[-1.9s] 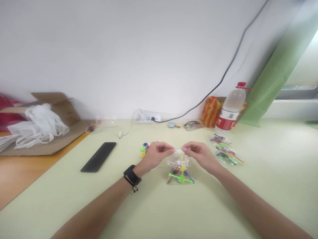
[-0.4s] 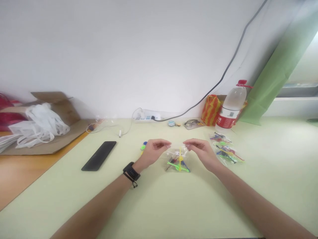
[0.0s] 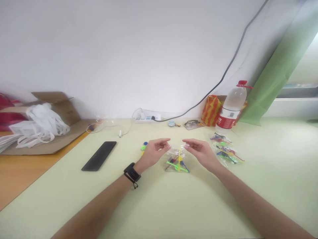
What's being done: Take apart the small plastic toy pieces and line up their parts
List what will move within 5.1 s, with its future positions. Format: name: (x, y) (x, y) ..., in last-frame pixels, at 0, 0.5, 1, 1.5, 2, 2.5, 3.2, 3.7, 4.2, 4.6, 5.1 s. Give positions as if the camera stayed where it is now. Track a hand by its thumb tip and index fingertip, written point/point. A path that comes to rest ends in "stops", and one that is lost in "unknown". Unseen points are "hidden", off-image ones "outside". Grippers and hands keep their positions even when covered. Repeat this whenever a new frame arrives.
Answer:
clear bag of colorful toy spinners: (177, 161) (177, 158) (177, 159) (177, 162) (176, 169) (179, 168) (185, 147) (189, 143) (200, 136) stops
green plastic disc: (143, 148) (143, 148) (143, 148) (143, 148) (143, 148) (143, 148) hidden hidden hidden hidden (164, 158)
yellow plastic disc: (143, 153) (143, 153) (143, 153) (143, 153) (143, 153) hidden hidden (144, 156) (154, 160) (162, 164) (164, 162)
blue plastic disc: (146, 143) (146, 143) (146, 143) (146, 143) (146, 143) (146, 143) (146, 144) (146, 144) (153, 148) (159, 151) (168, 156)
black plastic disc: hidden hidden hidden hidden (148, 151) hidden hidden hidden hidden (169, 156) (170, 161)
red plastic disc: (148, 146) (148, 146) (148, 146) (148, 146) (148, 146) hidden hidden hidden hidden (172, 152) (177, 160)
blue plastic arrow: hidden hidden hidden hidden hidden hidden (155, 149) (155, 149) (156, 151) (173, 142) (176, 152)
left hand: (172, 147)/(172, 142) (170, 147)/(173, 147) (173, 149)/(174, 143) (175, 150)/(173, 153) (177, 155)/(178, 157) (173, 154)/(169, 155) (157, 136)/(156, 144) (154, 141)/(156, 138) (159, 142)/(161, 144) (169, 144)/(174, 143) (176, 168)/(178, 154)
right hand: (184, 146)/(182, 144) (187, 146)/(183, 146) (184, 148)/(182, 149) (183, 150)/(185, 155) (181, 154)/(181, 159) (183, 154)/(185, 158) (193, 142)/(190, 144) (185, 152)/(185, 157) (188, 149)/(189, 144) (176, 164)/(172, 148) (183, 163)/(176, 162)

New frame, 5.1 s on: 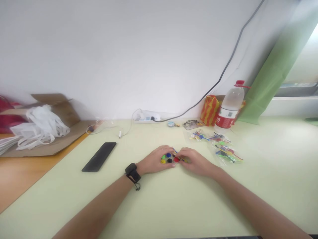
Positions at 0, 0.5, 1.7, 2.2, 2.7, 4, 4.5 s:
green plastic disc: (164, 157) (163, 159) (162, 156) (162, 156) (162, 156) (174, 167) (166, 156)
blue plastic disc: (168, 155) (167, 155) (164, 148) stops
green plastic arrow: hidden hidden hidden (186, 159) (186, 159) hidden (171, 156)
black plastic arrow: (179, 157) (184, 157) (184, 161) (184, 161) (184, 161) (184, 161) hidden
left hand: (176, 168)/(178, 154) (175, 168)/(176, 149) (166, 155)/(167, 151) unknown
right hand: (183, 162)/(176, 162) (186, 160)/(180, 159) (186, 159)/(183, 160) unknown

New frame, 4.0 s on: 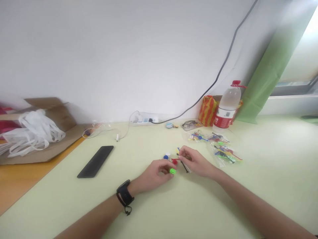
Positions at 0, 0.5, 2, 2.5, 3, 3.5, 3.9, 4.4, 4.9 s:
green plastic disc: (172, 171) (164, 159) (169, 166) (169, 158) (168, 159) (168, 157) (168, 160) (170, 161) (171, 163)
green plastic arrow: hidden (170, 159) (171, 164) (170, 165) (170, 165) (170, 159) (167, 167) (170, 163) (172, 170)
left hand: (175, 176)/(178, 172) (169, 163)/(169, 158) (171, 170)/(174, 165) (168, 162)/(168, 156) (168, 162)/(168, 157) (167, 159)/(168, 153) (166, 159)/(169, 157) (168, 161)/(171, 158) (171, 166)/(172, 160)
right hand: (179, 156)/(182, 159) (177, 159)/(177, 162) (174, 160)/(174, 161) (179, 158)/(174, 149) (178, 155)/(178, 161) (175, 164)/(171, 149) (176, 167)/(171, 153) (175, 166)/(180, 167) (174, 166)/(175, 167)

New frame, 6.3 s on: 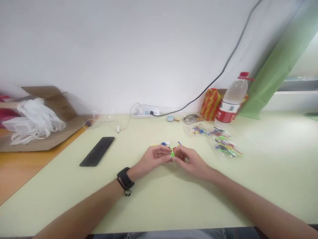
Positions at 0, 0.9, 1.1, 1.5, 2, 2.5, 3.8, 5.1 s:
green plastic disc: (172, 155) (183, 149) (185, 148) (190, 146) stops
red plastic disc: hidden (175, 149) (175, 150) (175, 151) (173, 159) (172, 161) (171, 156) (173, 159)
green plastic arrow: (172, 153) hidden hidden hidden hidden hidden (193, 149) hidden
red plastic arrow: hidden (181, 149) (182, 150) (182, 145) (189, 154) hidden (174, 156) (173, 164)
black plastic arrow: hidden (188, 159) (188, 159) (188, 159) (185, 155) (178, 150) (173, 145) (173, 145)
left hand: (172, 158)/(173, 153) (173, 170)/(179, 151) (174, 171)/(180, 152) (173, 169)/(179, 156) (172, 167)/(177, 160) (172, 164)/(176, 163) (174, 161)/(178, 153) (174, 162)/(177, 159)
right hand: (173, 158)/(175, 160) (187, 149)/(188, 150) (186, 153)/(186, 155) (187, 148)/(188, 151) (189, 157)/(194, 158) (188, 154)/(190, 157) (176, 157)/(169, 152) (177, 150)/(175, 149)

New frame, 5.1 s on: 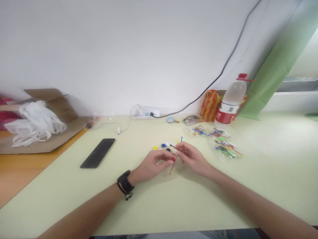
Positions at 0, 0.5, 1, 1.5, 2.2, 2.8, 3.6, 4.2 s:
red plastic disc: (173, 160) (170, 153) (166, 148) (161, 143) (163, 144) (161, 144) stops
red plastic arrow: (173, 165) (171, 157) (167, 149) (163, 146) (164, 147) (164, 147) (159, 144) (160, 142)
black plastic arrow: (172, 146) (172, 146) (172, 146) (172, 146) (176, 149) (178, 152) (181, 146) (176, 139)
left hand: (174, 163)/(177, 160) (170, 155)/(170, 151) (165, 148)/(165, 145) (160, 143)/(161, 141) (162, 145)/(163, 142) (160, 143)/(162, 146) (157, 140)/(158, 146) (158, 141)/(159, 146)
right hand: (177, 152)/(175, 151) (179, 154)/(174, 147) (183, 145)/(187, 153) (184, 149)/(182, 150) (183, 153)/(180, 153) (185, 150)/(184, 150) (187, 150)/(181, 148) (187, 147)/(182, 148)

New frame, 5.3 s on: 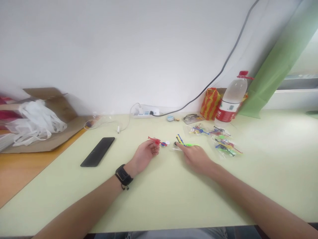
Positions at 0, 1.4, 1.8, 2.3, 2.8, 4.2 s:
red plastic disc: (158, 141) (158, 143) (165, 148) (181, 145) (193, 142) (195, 145)
white plastic disc: (167, 143) (167, 143) (167, 143) (167, 143) (170, 145) (171, 156)
red plastic arrow: (156, 140) (159, 143) (167, 146) (176, 154) (193, 142) (198, 145)
white plastic arrow: hidden (174, 148) (179, 149) (179, 158) (192, 147) (167, 157)
left hand: (156, 140)/(158, 143) (157, 140)/(159, 144) (166, 152)/(161, 150) (169, 161)/(175, 156) (168, 162)/(175, 151) (174, 161)/(175, 155)
right hand: (188, 155)/(178, 145) (179, 152)/(177, 155) (178, 150)/(178, 155) (181, 159)/(181, 161) (195, 146)/(190, 143) (176, 157)/(172, 155)

